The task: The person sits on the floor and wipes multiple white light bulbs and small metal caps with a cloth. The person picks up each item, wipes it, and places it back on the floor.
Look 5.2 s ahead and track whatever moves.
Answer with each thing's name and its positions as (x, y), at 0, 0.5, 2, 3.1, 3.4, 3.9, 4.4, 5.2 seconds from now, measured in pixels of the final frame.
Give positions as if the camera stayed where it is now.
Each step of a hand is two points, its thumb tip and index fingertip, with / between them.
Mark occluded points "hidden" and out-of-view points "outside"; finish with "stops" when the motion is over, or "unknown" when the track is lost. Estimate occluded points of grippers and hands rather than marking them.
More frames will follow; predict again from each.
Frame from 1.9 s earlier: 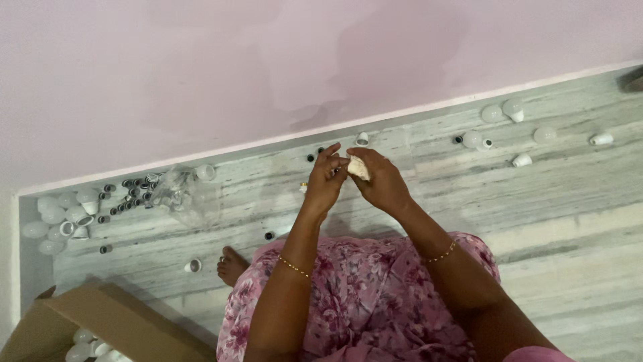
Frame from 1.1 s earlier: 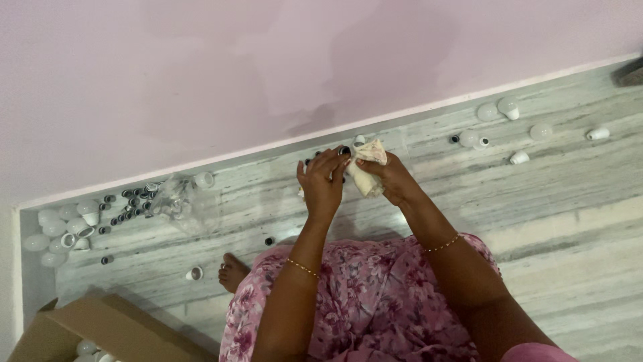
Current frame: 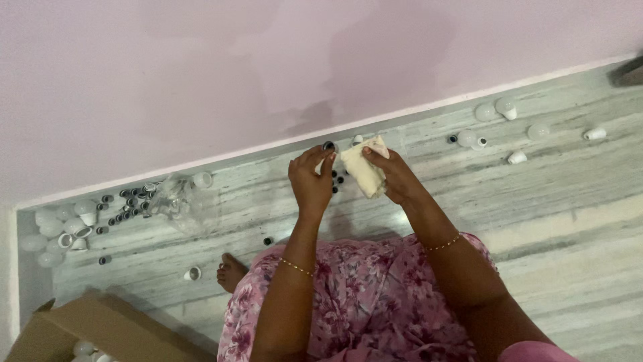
cream cloth: (365, 166) (366, 165) (366, 165) (366, 166) (369, 161) (371, 164) (366, 165) (381, 160)
small metal bulb cap: (329, 147) (319, 148) (347, 158) (348, 155) (353, 158) (352, 156) (350, 164) (211, 149)
left hand: (333, 156)/(332, 150) (318, 150)/(320, 149) (342, 157)/(342, 150) (346, 160)/(343, 152) (350, 162)/(345, 147) (350, 161)/(348, 149) (349, 166)/(351, 155) (218, 157)/(211, 150)
right hand: (367, 149)/(360, 150) (364, 156)/(360, 152) (352, 169)/(355, 154) (351, 166)/(355, 150) (351, 166)/(360, 142) (354, 164)/(363, 151) (351, 171)/(354, 155) (369, 153)/(369, 151)

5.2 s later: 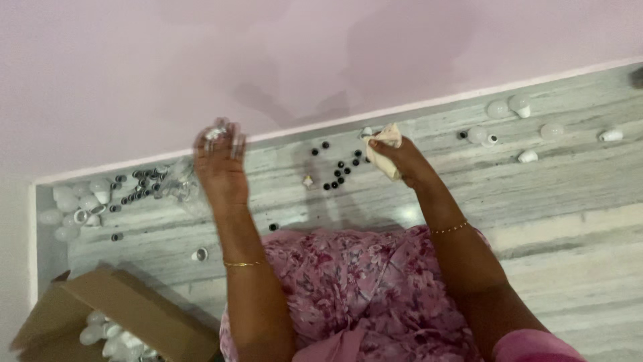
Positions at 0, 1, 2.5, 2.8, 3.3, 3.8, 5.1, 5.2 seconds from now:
cream cloth: (384, 149) (376, 146) (399, 133) (402, 135) (349, 149) (371, 155) (354, 155) (341, 159)
white plastic bulb housing: (367, 133) (367, 133) (367, 133) (367, 133) (357, 136) (348, 155) (339, 152) (333, 151)
left hand: (221, 142)/(214, 135) (126, 224)/(134, 224) (333, 194)/(332, 194) (339, 191)/(335, 190) (323, 184)/(320, 174) (348, 164)/(344, 140) (331, 152)/(334, 145) (330, 152)/(332, 147)
right hand: (372, 142)/(372, 140) (367, 140)/(368, 134) (397, 125)/(399, 119) (397, 130)/(399, 124) (351, 158)/(355, 137) (363, 155)/(363, 155) (348, 156)/(346, 137) (341, 169)/(339, 140)

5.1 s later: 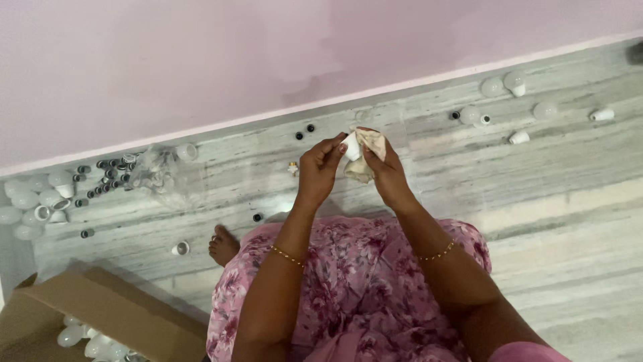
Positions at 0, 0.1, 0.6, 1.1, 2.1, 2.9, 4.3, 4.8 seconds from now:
cream cloth: (369, 151) (353, 155) (368, 154) (363, 155) (357, 151) (379, 150) stops
white plastic bulb housing: (351, 146) (343, 145) (355, 150) (351, 152) (344, 145) (318, 128) (364, 151) (363, 146)
left hand: (342, 146)/(345, 138) (341, 146)/(342, 140) (349, 151)/(349, 150) (345, 149)/(350, 149) (347, 146)/(350, 134) (328, 137)/(311, 125) (361, 159)/(357, 138) (362, 153)/(354, 132)
right hand: (362, 152)/(359, 129) (353, 166)/(353, 133) (345, 164)/(348, 139) (341, 167)/(343, 144) (346, 162)/(353, 128) (375, 143)/(371, 131) (358, 154)/(362, 139) (362, 152)/(369, 136)

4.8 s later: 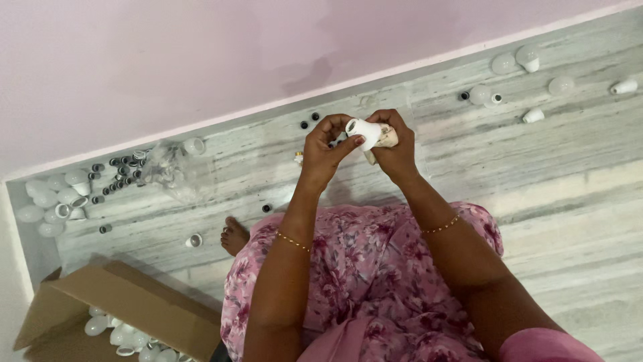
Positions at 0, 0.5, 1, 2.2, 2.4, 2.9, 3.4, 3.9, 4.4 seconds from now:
cream cloth: (385, 138) (387, 138) (388, 138) (387, 138) (389, 138) (440, 112) (456, 119) (460, 105) (390, 132)
white plastic bulb housing: (364, 133) (366, 132) (367, 134) (365, 130) (366, 131) (427, 91) (443, 92) (484, 73) (367, 129)
left hand: (363, 140)/(355, 119) (367, 142)/(361, 114) (368, 144)/(357, 111) (367, 141)/(356, 111) (366, 142)/(353, 111) (420, 184)/(404, 166) (464, 224)/(451, 205) (475, 235)/(469, 212) (355, 126)/(351, 115)
right hand: (365, 140)/(371, 123) (367, 139)/(373, 121) (367, 141)/(370, 124) (366, 138)/(371, 120) (366, 139)/(372, 119) (423, 98)/(440, 82) (444, 92)/(463, 83) (483, 81)/(474, 73) (371, 136)/(375, 115)

